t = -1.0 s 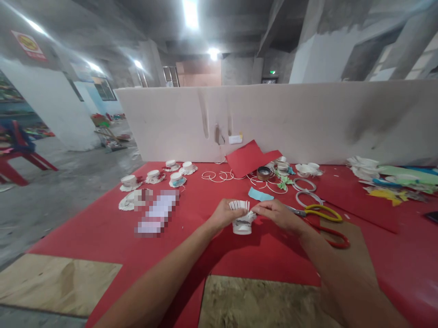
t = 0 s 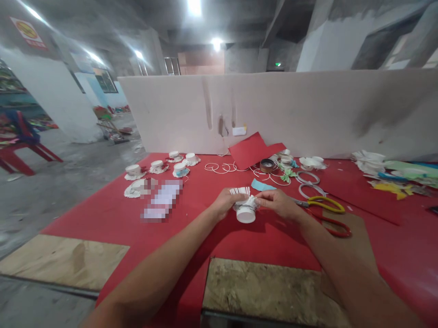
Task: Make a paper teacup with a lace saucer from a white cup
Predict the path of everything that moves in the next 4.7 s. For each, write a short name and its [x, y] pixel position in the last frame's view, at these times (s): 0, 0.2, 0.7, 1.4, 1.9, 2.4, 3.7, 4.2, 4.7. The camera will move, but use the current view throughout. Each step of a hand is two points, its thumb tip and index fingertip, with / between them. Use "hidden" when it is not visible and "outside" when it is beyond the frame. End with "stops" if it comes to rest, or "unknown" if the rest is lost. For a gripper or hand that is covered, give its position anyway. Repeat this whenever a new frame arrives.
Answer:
white paper cup with fringed rim: [245, 207] [245, 207] [246, 208] [246, 207] [246, 208] [245, 207] [236, 197] [238, 195] [242, 195]
left hand: [248, 197]/[247, 197] [248, 198]/[247, 198] [249, 197]/[247, 197] [249, 197]/[247, 198] [250, 199]/[247, 199] [248, 197]/[248, 197] [231, 188]/[236, 188] [234, 184]/[240, 187] [245, 184]/[247, 187]
right hand: [255, 201]/[252, 204] [254, 202]/[254, 205] [254, 203]/[253, 205] [254, 204]/[253, 205] [253, 203]/[253, 207] [257, 194]/[255, 199] [268, 183]/[263, 191] [261, 176]/[252, 184] [251, 183]/[250, 189]

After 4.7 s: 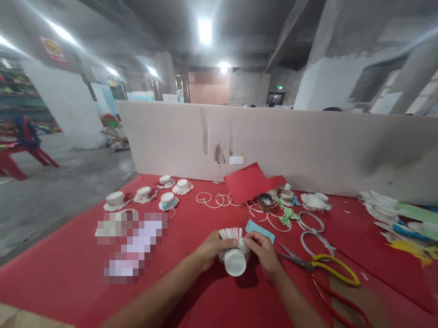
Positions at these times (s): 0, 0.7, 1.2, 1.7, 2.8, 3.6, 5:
white paper cup with fringed rim: [234, 254] [239, 233] [241, 237] [239, 237] [240, 237] [242, 234] [241, 231]
left hand: [238, 241]/[241, 241] [246, 225]/[247, 220] [248, 227]/[248, 223] [246, 226]/[247, 224] [247, 226]/[249, 226] [249, 220]/[248, 220] [250, 219]/[247, 221]
right hand: [245, 238]/[245, 242] [249, 220]/[250, 223] [250, 221]/[249, 223] [253, 223]/[247, 225] [252, 224]/[247, 224] [251, 219]/[251, 222] [254, 221]/[253, 228]

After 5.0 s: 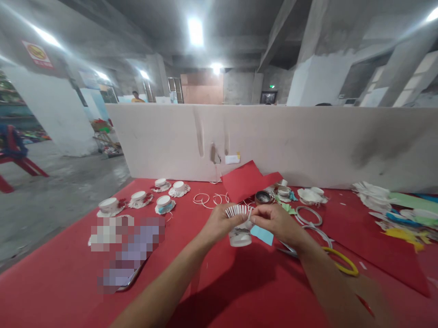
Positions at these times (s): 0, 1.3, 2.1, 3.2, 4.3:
white paper cup with fringed rim: [240, 229] [238, 231] [240, 233] [240, 239] [242, 242]
left hand: [247, 216]/[245, 218] [246, 224]/[247, 221] [245, 225]/[249, 222] [244, 227]/[249, 225] [246, 231]/[250, 230]
right hand: [252, 218]/[251, 225] [250, 217]/[247, 219] [251, 217]/[248, 220] [251, 221]/[242, 222] [254, 229]/[250, 233]

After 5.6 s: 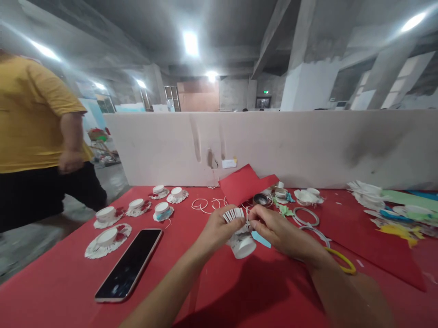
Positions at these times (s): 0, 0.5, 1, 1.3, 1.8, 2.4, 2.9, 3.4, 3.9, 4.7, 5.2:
white paper cup with fringed rim: [241, 236] [241, 232] [242, 232] [242, 231] [242, 231] [239, 230] [243, 235] [238, 222] [235, 214] [247, 211] [251, 232]
left hand: [246, 220]/[243, 223] [245, 217]/[241, 221] [243, 219]/[243, 226] [245, 221]/[245, 227] [245, 222]/[247, 229] [241, 220]/[242, 225] [242, 219]/[242, 221] [231, 207]/[233, 208] [222, 194]/[232, 200] [235, 206]/[242, 205] [238, 219]/[243, 227]
right hand: [255, 222]/[255, 227] [254, 213]/[249, 215] [253, 219]/[252, 227] [252, 219]/[250, 226] [252, 218]/[251, 228] [250, 212]/[247, 220] [250, 212]/[249, 221] [263, 199]/[250, 207] [252, 207]/[247, 207] [264, 200]/[256, 199] [271, 227]/[261, 229]

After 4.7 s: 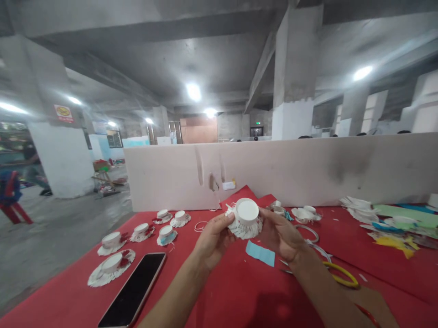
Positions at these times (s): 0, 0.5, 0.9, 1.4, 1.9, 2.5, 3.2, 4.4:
white paper cup with fringed rim: [245, 218] [248, 231] [248, 238] [248, 239] [250, 237] [249, 232] [246, 234] [242, 253]
left hand: [235, 213]/[241, 214] [237, 221]/[242, 229] [240, 228]/[245, 234] [233, 223]/[243, 225] [225, 212]/[240, 222] [231, 219]/[241, 227] [231, 218]/[235, 228] [237, 237]/[240, 241]
right hand: [257, 208]/[251, 207] [261, 224]/[256, 228] [258, 230]/[251, 233] [259, 230]/[252, 234] [261, 225]/[256, 231] [259, 220]/[257, 226] [257, 223]/[250, 227] [249, 246]/[248, 251]

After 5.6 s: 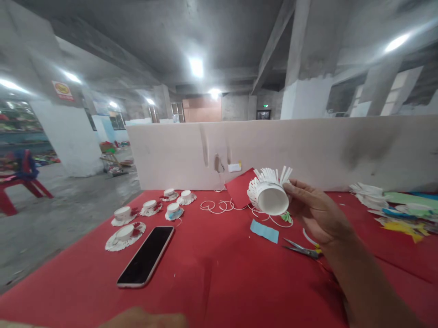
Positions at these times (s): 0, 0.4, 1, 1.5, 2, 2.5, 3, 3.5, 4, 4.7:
white paper cup with fringed rim: [270, 193] [266, 200] [242, 227] [245, 232] [247, 233] [247, 234] [248, 236] [244, 237] [244, 240] [248, 250]
right hand: [286, 185]/[282, 188] [282, 187]/[277, 190] [247, 219]/[248, 218] [255, 218]/[253, 222] [257, 217]/[258, 223] [259, 222]/[259, 226] [256, 216]/[256, 220] [257, 218]/[251, 221] [256, 219]/[245, 218] [257, 233]/[258, 237]

